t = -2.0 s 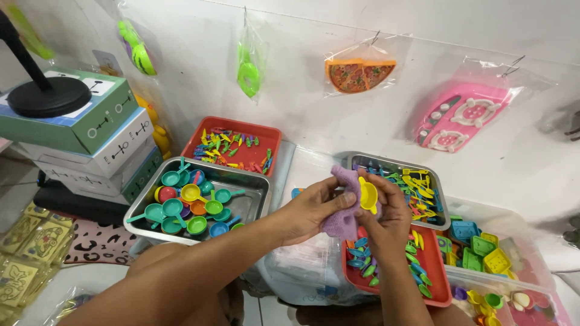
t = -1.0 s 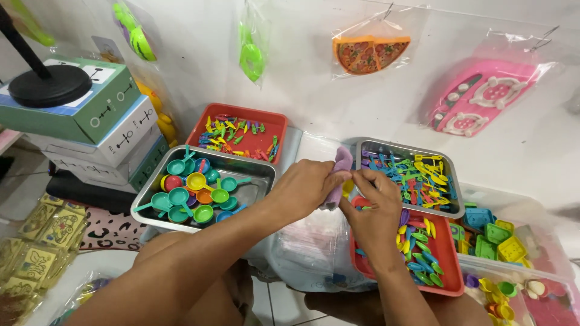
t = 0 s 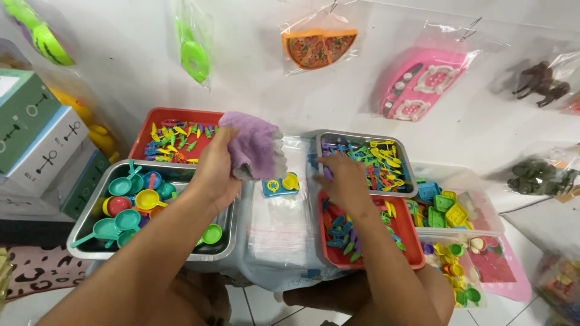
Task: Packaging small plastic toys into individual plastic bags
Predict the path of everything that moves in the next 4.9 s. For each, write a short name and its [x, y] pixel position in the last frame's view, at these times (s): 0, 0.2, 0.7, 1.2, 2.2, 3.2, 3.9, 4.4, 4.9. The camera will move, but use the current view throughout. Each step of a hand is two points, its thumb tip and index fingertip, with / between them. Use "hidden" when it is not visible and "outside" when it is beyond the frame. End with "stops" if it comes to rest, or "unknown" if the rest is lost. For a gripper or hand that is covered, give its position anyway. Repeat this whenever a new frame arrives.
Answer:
purple cloth: [253, 146] [255, 142] [267, 157] [276, 164] [300, 188] [296, 199] [296, 200] [301, 198] [295, 185]
bunch of blue toy utensils: hidden hidden hidden [359, 165] [314, 186] [317, 203] [320, 192] [322, 185] [322, 179]
left hand: [238, 133]/[244, 133] [239, 125]/[249, 128] [268, 142]/[267, 136] [277, 149]/[276, 142] [294, 177]/[308, 183] [302, 190]/[302, 180] [305, 192]/[309, 181] [313, 185]/[303, 181] [308, 169]/[309, 158]
right hand: [318, 179]/[316, 161] [359, 172]/[359, 162] [359, 169]/[362, 163] [360, 167]/[359, 166] [321, 178]/[324, 163] [316, 189]/[309, 178] [318, 178]/[315, 168] [324, 181]/[323, 164] [327, 178]/[327, 159]

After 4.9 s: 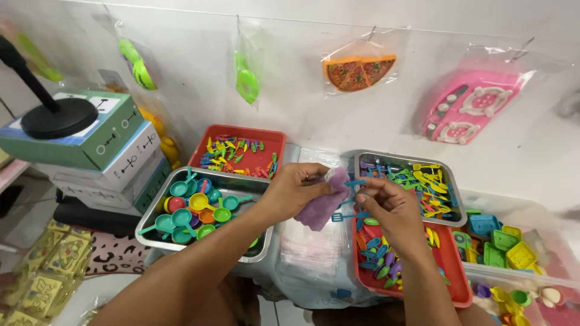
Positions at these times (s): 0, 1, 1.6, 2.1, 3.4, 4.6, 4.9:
purple cloth: [324, 202] [327, 213] [324, 178] [336, 202] [333, 189] [325, 183] [296, 152]
bunch of blue toy utensils: [353, 198] [332, 195] [356, 170] [339, 172] [331, 173] [337, 170] [343, 173]
left hand: [338, 187]/[340, 177] [331, 189]/[330, 199] [316, 156]/[326, 157] [344, 184]/[347, 178] [338, 185]/[338, 178] [334, 176]/[331, 165] [298, 142]/[293, 134]
right hand: [358, 198]/[359, 179] [357, 190]/[361, 179] [373, 184]/[376, 176] [357, 190]/[357, 183] [355, 188]/[357, 185] [348, 194]/[346, 197] [356, 195]/[357, 194]

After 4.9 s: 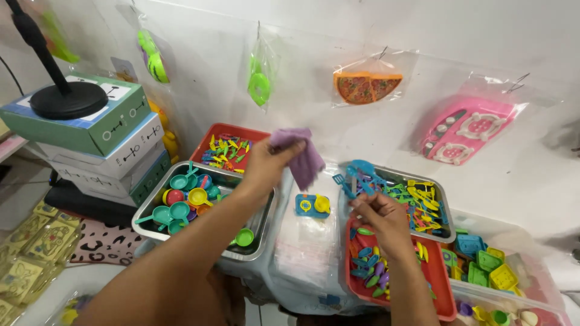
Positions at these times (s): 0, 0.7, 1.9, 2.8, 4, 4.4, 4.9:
purple cloth: [302, 157] [281, 153] [311, 199] [330, 200] [325, 205] [333, 217] [329, 220]
bunch of blue toy utensils: [356, 177] [318, 206] [312, 178] stops
small blue toy vegetables: hidden hidden [366, 256] [355, 197] [356, 196] [353, 194] [349, 202]
left hand: [305, 147]/[301, 139] [282, 140]/[273, 136] [316, 181]/[296, 204] [320, 190]/[322, 201] [330, 179]/[320, 204] [332, 186]/[340, 200] [342, 205]/[342, 193]
right hand: [355, 204]/[356, 203] [337, 214]/[335, 206] [367, 268]/[370, 256] [349, 202]/[351, 198] [358, 198]/[357, 196] [352, 198]/[352, 195] [343, 206]/[343, 198]

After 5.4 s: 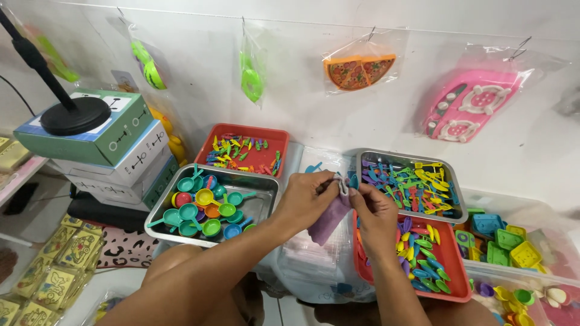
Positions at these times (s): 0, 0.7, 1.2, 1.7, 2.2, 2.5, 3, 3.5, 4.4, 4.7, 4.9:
purple cloth: [332, 213] [328, 190] [332, 211] [332, 208] [304, 175] [284, 162] [263, 139] [218, 134] [186, 137] [230, 147] [285, 171]
small blue toy vegetables: [353, 182] [363, 189] [346, 188] [344, 187] [352, 180] [331, 180] [329, 178] [329, 178] [329, 178] hidden hidden
small green toy vegetables: hidden hidden hidden hidden hidden hidden hidden hidden [242, 154] [276, 139] [306, 146]
left hand: [338, 183]/[342, 188] [323, 164]/[336, 166] [342, 200]/[341, 191] [337, 195]/[339, 186] [303, 158]/[304, 152] [282, 145]/[282, 139] [258, 120]/[258, 118] [198, 113]/[207, 113] [161, 116]/[182, 128] [208, 118]/[222, 127] [255, 121]/[294, 135]
right hand: [349, 191]/[345, 186] [365, 192]/[370, 181] [350, 195]/[346, 188] [346, 195]/[344, 180] [356, 183]/[357, 173] [335, 176]/[335, 169] unknown

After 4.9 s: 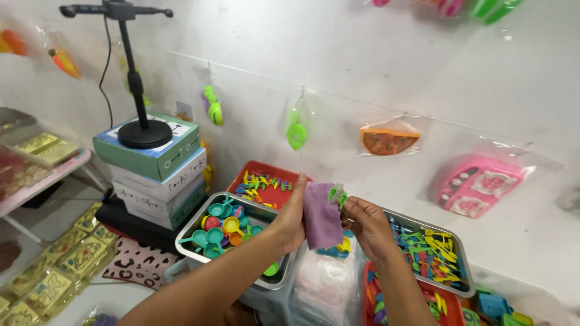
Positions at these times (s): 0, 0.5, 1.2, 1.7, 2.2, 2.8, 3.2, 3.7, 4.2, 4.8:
purple cloth: [323, 216] [355, 241] [361, 259] [356, 255] [360, 246] [364, 250] [358, 262] [349, 251] [365, 250] [361, 249]
small green toy vegetables: [338, 197] [355, 212] [382, 236] [395, 240] [408, 244] [424, 243] [409, 253] [479, 250] [422, 247] [386, 241]
left hand: [308, 169]/[333, 186] [360, 230]/[365, 224] [370, 238]/[363, 242] [363, 240]/[373, 223] [362, 225]/[366, 219] [361, 230]/[369, 232] [366, 243]/[375, 246] [355, 230]/[360, 242] [364, 229]/[372, 228] [372, 240]/[372, 230]
right hand: [346, 203]/[340, 205] [373, 228]/[364, 238] [381, 246]/[381, 230] [375, 249]/[378, 239] [400, 246]/[407, 243] [407, 243]/[407, 236] [398, 256]/[393, 253] [473, 246]/[481, 247] [407, 246]/[415, 243] [378, 245]/[385, 233]

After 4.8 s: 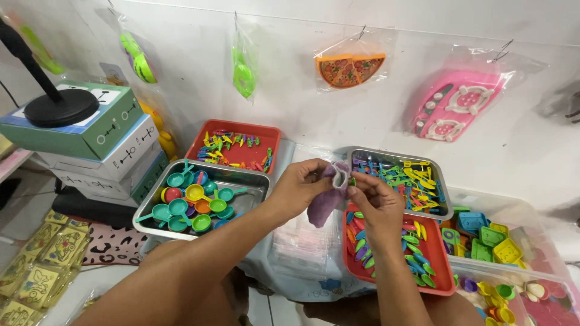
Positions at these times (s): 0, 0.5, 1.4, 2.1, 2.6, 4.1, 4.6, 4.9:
purple cloth: [328, 195] [329, 205] [253, 146] [211, 133] [282, 166] [343, 227] [336, 201] [350, 218]
small green toy vegetables: [352, 182] [354, 182] [330, 170] [317, 171] stops
left hand: [339, 183]/[338, 172] [338, 181]/[334, 193] [221, 114]/[243, 118] [188, 110]/[204, 121] [276, 131]/[285, 149] [336, 203]/[377, 208] [333, 186]/[348, 149] [341, 206]/[364, 150]
right hand: [346, 187]/[352, 174] [347, 190]/[346, 181] [335, 173]/[337, 165] [225, 196]/[220, 197] [302, 160]/[309, 150] [354, 221]/[366, 235] [357, 203]/[347, 206] [367, 192]/[362, 185]

